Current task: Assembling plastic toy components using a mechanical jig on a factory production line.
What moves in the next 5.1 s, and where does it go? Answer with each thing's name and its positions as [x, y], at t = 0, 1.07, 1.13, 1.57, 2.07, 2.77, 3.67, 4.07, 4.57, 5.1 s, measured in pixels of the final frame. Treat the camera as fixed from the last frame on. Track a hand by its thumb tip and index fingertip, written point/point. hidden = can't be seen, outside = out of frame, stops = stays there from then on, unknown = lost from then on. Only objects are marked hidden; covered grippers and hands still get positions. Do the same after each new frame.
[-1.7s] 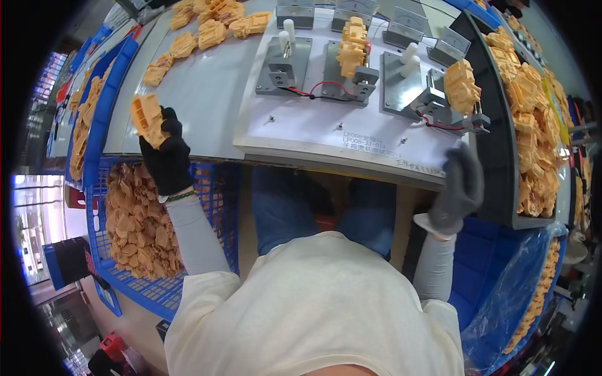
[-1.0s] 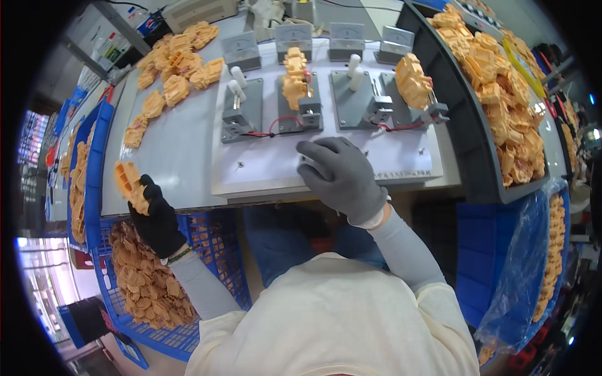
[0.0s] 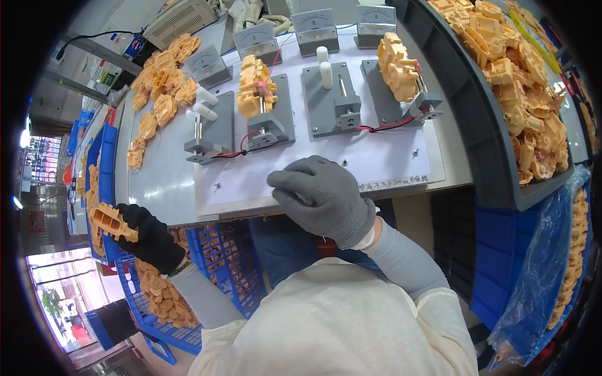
orange plastic gearbox: [113, 223] [290, 181] [290, 180] [285, 185] [272, 187] [184, 128] [247, 67] [256, 88] stops
orange plastic gearbox: [186, 92] [186, 92] [186, 92] [186, 92] [186, 92] [186, 92] [186, 92] [186, 92] [199, 83] [183, 171]
left hand: [119, 242]/[114, 212] [277, 202]/[266, 154] [279, 200]/[270, 152] [271, 199]/[272, 149] [249, 200]/[243, 144] [151, 154]/[145, 120] [265, 95]/[271, 66] [146, 120]/[146, 111] [210, 98]/[203, 82] [190, 177]/[176, 163]
right hand: [282, 194]/[277, 181] [292, 183]/[288, 147] [298, 171]/[294, 138] [242, 106]/[252, 69] unknown

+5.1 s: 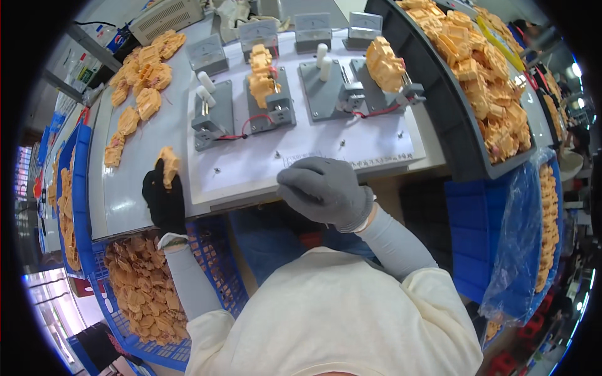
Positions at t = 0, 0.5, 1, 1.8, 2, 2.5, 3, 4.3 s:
orange plastic gearbox: [168, 165] [155, 164] [151, 167] [144, 174] [145, 174] [145, 173] [131, 196] [395, 192]
left hand: [173, 174]/[160, 158] [155, 179]/[150, 172] [151, 178]/[150, 169] [135, 189]/[145, 169] [135, 190]/[145, 169] [135, 189]/[146, 168] [126, 203]/[135, 200] [383, 207]/[396, 168]
right hand: [287, 189]/[287, 179] [403, 130]/[402, 121] [401, 133]/[399, 128] [423, 130]/[423, 123] [420, 131]/[421, 124] [422, 131]/[422, 125] [428, 130]/[427, 122] [398, 138]/[402, 120]

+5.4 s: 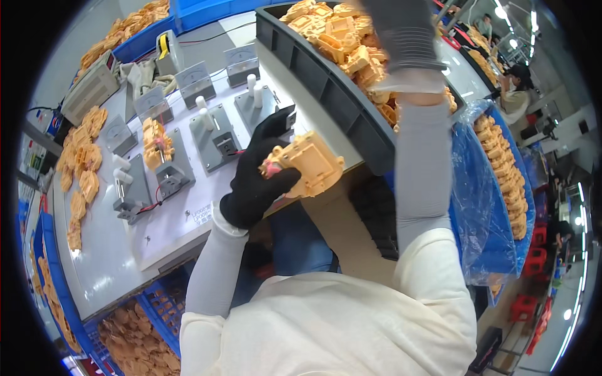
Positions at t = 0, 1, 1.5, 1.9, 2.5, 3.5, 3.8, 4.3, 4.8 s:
orange plastic gearbox: [306, 164] [233, 62] [259, 57] [258, 71] [267, 89] stops
orange plastic gearbox: [88, 185] [88, 185] [88, 185] [88, 185] [88, 185] [109, 222] [109, 220] [117, 231] [113, 239]
left hand: [296, 179]/[293, 150] [211, 58]/[214, 41] [283, 70]/[271, 55] [301, 84]/[283, 78] [162, 193]/[145, 173] [106, 231]/[100, 232] [116, 218]/[99, 210] [125, 226]/[109, 222] [124, 239]/[109, 235]
right hand: outside [298, 119]/[302, 100] [286, 132]/[293, 125] [287, 131]/[295, 121] [304, 146]/[301, 130] [338, 119]/[333, 116] [339, 122]/[333, 119] [335, 125]/[331, 120] [325, 82]/[312, 85]

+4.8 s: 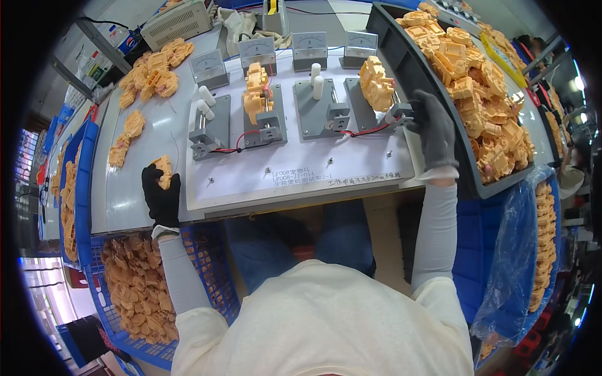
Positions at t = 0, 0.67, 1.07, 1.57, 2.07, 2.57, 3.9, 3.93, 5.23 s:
orange plastic gearbox: [257, 91] [257, 91] [257, 91] [257, 91] [257, 91] [257, 91] [257, 91] [257, 91] [451, 36]
orange plastic gearbox: [162, 172] [163, 171] [164, 171] [164, 170] [130, 196] [118, 215] [288, 167] [290, 169] [263, 168]
left hand: [174, 176]/[159, 167] [175, 176]/[161, 170] [175, 176]/[161, 171] [179, 175]/[159, 164] [132, 200]/[133, 190] [107, 234]/[113, 201] [285, 186]/[274, 138] [287, 187]/[275, 137] [254, 181]/[225, 149]
right hand: [430, 98]/[415, 95] [415, 66]/[403, 71] [374, 97]/[403, 67] [391, 108]/[421, 80] [393, 162]/[396, 145] [277, 173]/[277, 155] [269, 101]/[274, 79] [269, 107]/[274, 84] [450, 41]/[451, 35]

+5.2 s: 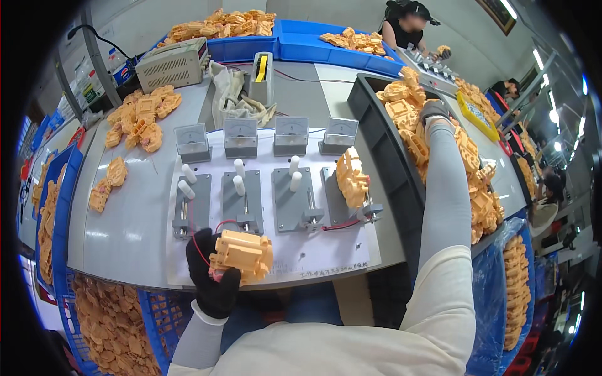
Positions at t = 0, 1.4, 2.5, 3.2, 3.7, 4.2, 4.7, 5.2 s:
orange plastic gearbox: [242, 256] [238, 157] [238, 182] stops
orange plastic gearbox: [117, 171] [117, 171] [110, 176] [153, 221] stops
orange plastic gearbox: [100, 196] [100, 196] [100, 196] [121, 215] [114, 236] [113, 241] [95, 249] [88, 261]
left hand: [234, 269]/[206, 233] [245, 144]/[240, 124] [132, 174]/[118, 162] [128, 217]/[115, 204] [120, 233]/[105, 234] [123, 243]/[101, 237] [88, 263]/[91, 254] [81, 275]/[91, 262]
right hand: [426, 111]/[427, 104] [243, 242]/[249, 226] [255, 252]/[258, 243] [252, 263]/[255, 258] [360, 236]/[364, 228] [374, 246]/[381, 233] [403, 233]/[395, 221] [400, 235]/[394, 224]

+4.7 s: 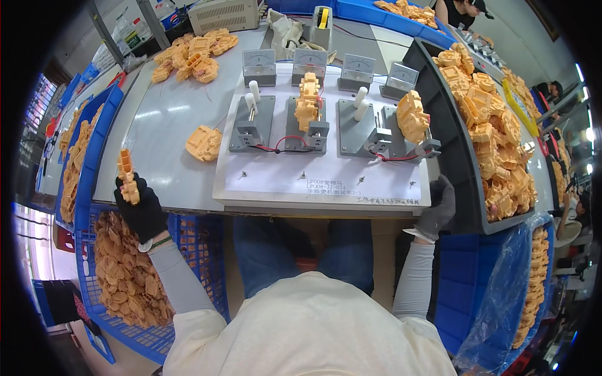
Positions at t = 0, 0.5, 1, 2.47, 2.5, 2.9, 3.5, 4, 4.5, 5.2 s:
orange plastic gearbox: [127, 176] [118, 184] [165, 157] [152, 175] [152, 175] [152, 172] [149, 152] [153, 158] [158, 174] [141, 206]
orange plastic gearbox: hidden hidden [153, 75] [153, 75] [153, 75] [151, 101] [154, 136] stops
orange plastic gearbox: hidden hidden hidden [146, 60] [148, 60] [150, 85] [156, 112] stops
orange plastic gearbox: hidden hidden hidden hidden hidden [154, 64] [151, 83] stops
orange plastic gearbox: hidden hidden hidden hidden hidden [175, 57] [171, 78] [138, 110] stops
orange plastic gearbox: hidden hidden hidden hidden hidden [180, 38] [174, 59] [160, 87] stops
orange plastic gearbox: hidden hidden hidden [195, 63] [195, 63] [195, 63] [195, 63] [241, 117] [180, 112] [180, 112]
orange plastic gearbox: hidden hidden hidden hidden hidden [186, 48] [186, 48] [244, 80] [189, 84] [189, 84]
orange plastic gearbox: hidden hidden hidden hidden hidden [193, 41] [225, 49] [248, 57] [187, 68] [187, 68]
orange plastic gearbox: hidden hidden hidden [136, 74] [136, 74] [136, 74] [136, 74] [223, 137] [187, 127] [187, 127]
orange plastic gearbox: [205, 70] [205, 70] [205, 70] [205, 70] [205, 70] [205, 70] [205, 70] [264, 128] [211, 107] [211, 107]
left hand: [117, 190]/[122, 180] [107, 198]/[122, 183] [158, 164]/[161, 162] [160, 188]/[151, 179] [160, 189]/[152, 179] [159, 184]/[156, 179] [154, 163]/[149, 161] [155, 165]/[153, 163] [148, 172]/[139, 166] [136, 226]/[135, 208]
right hand: [448, 186]/[440, 175] [444, 189]/[439, 178] [451, 190]/[453, 180] [157, 59]/[164, 48] [159, 59]/[166, 48] [155, 89]/[163, 78] [199, 62]/[206, 53] [245, 55]/[267, 55] [181, 45]/[183, 37] [504, 188]/[500, 182]

